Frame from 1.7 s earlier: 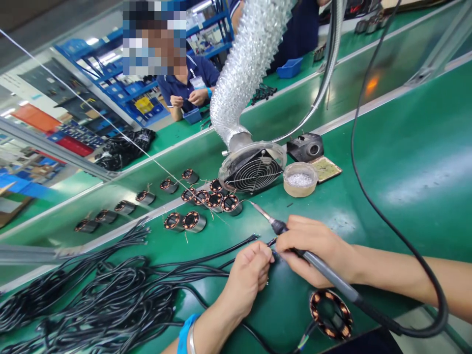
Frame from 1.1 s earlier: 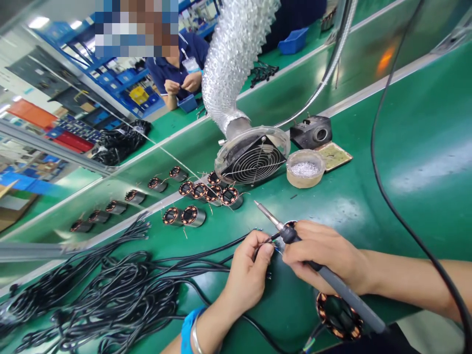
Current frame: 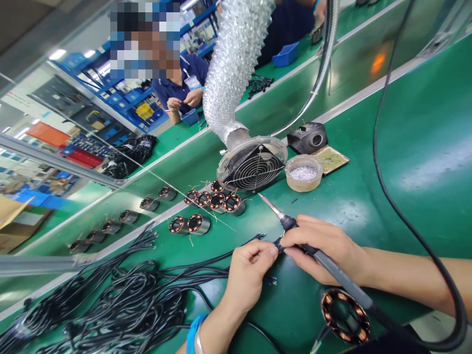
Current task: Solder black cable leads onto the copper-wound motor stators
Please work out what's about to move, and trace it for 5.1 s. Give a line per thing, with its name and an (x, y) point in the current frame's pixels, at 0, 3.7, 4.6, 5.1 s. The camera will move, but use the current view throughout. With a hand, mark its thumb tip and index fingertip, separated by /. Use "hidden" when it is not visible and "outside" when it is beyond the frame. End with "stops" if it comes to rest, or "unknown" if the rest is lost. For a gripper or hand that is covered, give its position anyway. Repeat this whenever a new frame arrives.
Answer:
soldering iron: (317, 255) (191, 194) (181, 153) (295, 248)
copper-wound motor stator: (345, 317) (181, 228) (184, 168) (170, 180)
black power cable: (140, 303) outside (141, 181) (134, 188)
left hand: (279, 248)/(281, 256) outside (81, 222)/(110, 226) (200, 221)/(189, 234)
right hand: (293, 245)/(284, 248) (182, 207)/(169, 203) (178, 157)/(178, 154) (296, 246)/(275, 261)

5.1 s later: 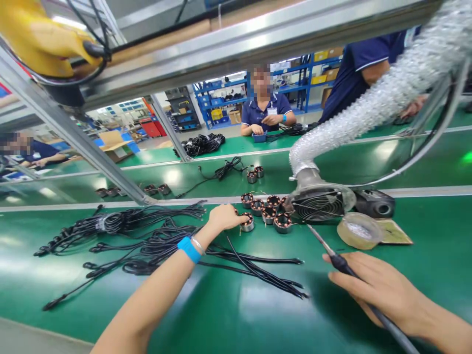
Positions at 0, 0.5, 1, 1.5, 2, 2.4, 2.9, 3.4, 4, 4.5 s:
soldering iron: (354, 278) (398, 290) (373, 293) (356, 293) (360, 299) (363, 302) (365, 301) (363, 308) (390, 295) (375, 290)
copper-wound motor stator: (246, 222) (282, 258) (332, 275) (330, 289) (338, 293) (338, 294) (340, 296) (338, 296) (355, 296) (357, 290)
copper-wound motor stator: (235, 214) (271, 234) (320, 246) stops
black power cable: hidden hidden hidden hidden hidden hidden (174, 261) (176, 266) (180, 274) (180, 274)
left hand: (250, 217)/(235, 222) (276, 246)/(271, 247) (313, 262)/(302, 265) (309, 280)/(303, 287) (324, 290)/(314, 301) (333, 309)/(322, 320) (264, 275)/(262, 266) unknown
right hand: (354, 278)/(331, 279) (378, 281)/(369, 278) (347, 289)/(346, 267) (331, 305)/(332, 277) (338, 308)/(339, 282) (339, 307)/(337, 280) (339, 308)/(334, 278) (337, 304)/(333, 279) (351, 285)/(355, 269) (342, 289)/(344, 272)

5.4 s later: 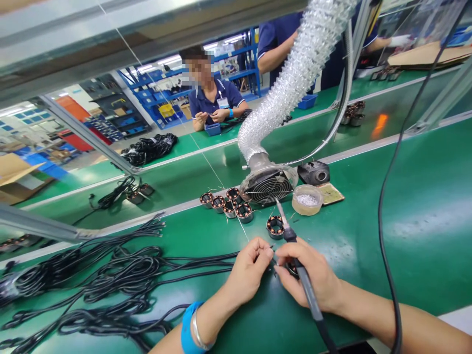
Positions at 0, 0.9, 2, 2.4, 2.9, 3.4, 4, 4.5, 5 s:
soldering iron: (299, 267) (301, 261) (356, 268) (348, 271) (346, 295) (347, 291) (346, 292) (349, 290) (343, 276)
black power cable: (114, 323) (118, 321) (141, 311) (144, 308) (145, 307) (147, 305) stops
left hand: (273, 247)/(268, 257) (277, 260)/(274, 269) (274, 251)/(273, 260) stops
right hand: (286, 263)/(282, 255) (286, 257)/(274, 253) (323, 261)/(312, 255) (318, 264)/(305, 258) (318, 280)/(302, 275) (322, 279)/(305, 271) (319, 278)/(302, 274) (321, 277)/(305, 269) (320, 265)/(307, 244)

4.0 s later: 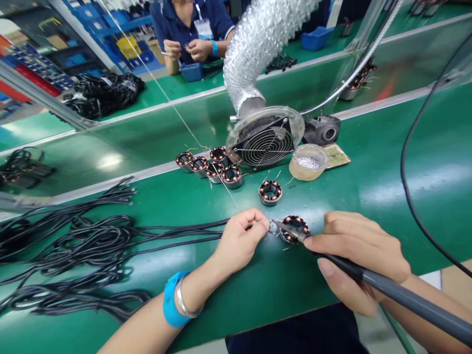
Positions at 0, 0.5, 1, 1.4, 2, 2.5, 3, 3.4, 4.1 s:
soldering iron: (369, 277) (372, 274) (373, 260) (311, 237) (311, 224) (317, 234) (382, 236) (380, 248) (385, 272)
black power cable: (88, 299) (90, 298) (86, 300) (73, 311) (66, 314) (81, 306) stops
left hand: (269, 222)/(265, 232) (268, 222)/(265, 232) (269, 223)/(265, 233) (274, 228)/(269, 236) (275, 225)/(263, 235) (272, 226)/(266, 238) (272, 229)/(266, 240) stops
right hand: (326, 256)/(307, 253) (327, 254)/(310, 247) (328, 240)/(323, 218) (283, 225)/(274, 221) (287, 231)/(281, 209) (296, 223)/(285, 212) (341, 233)/(327, 227) (336, 243)/(323, 236) (345, 261)/(327, 249)

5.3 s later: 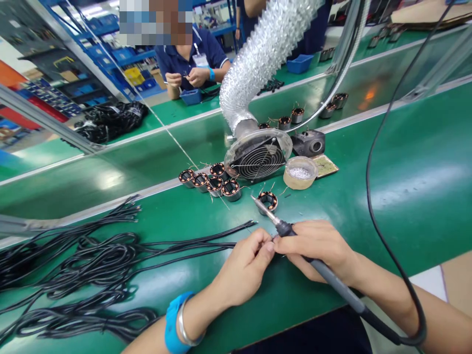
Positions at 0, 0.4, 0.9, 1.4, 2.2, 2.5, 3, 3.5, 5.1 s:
soldering iron: (311, 260) (310, 263) (312, 264) (314, 256) (377, 285) (386, 286) (384, 311) (392, 301) (310, 245)
right hand: (289, 242)/(276, 249) (288, 249)/(276, 252) (289, 248)/(276, 248) (292, 246)/(285, 243) (336, 268)/(316, 245) (345, 271)/(329, 263) (342, 286)/(322, 278) (353, 281)/(334, 270) (287, 240)/(279, 232)

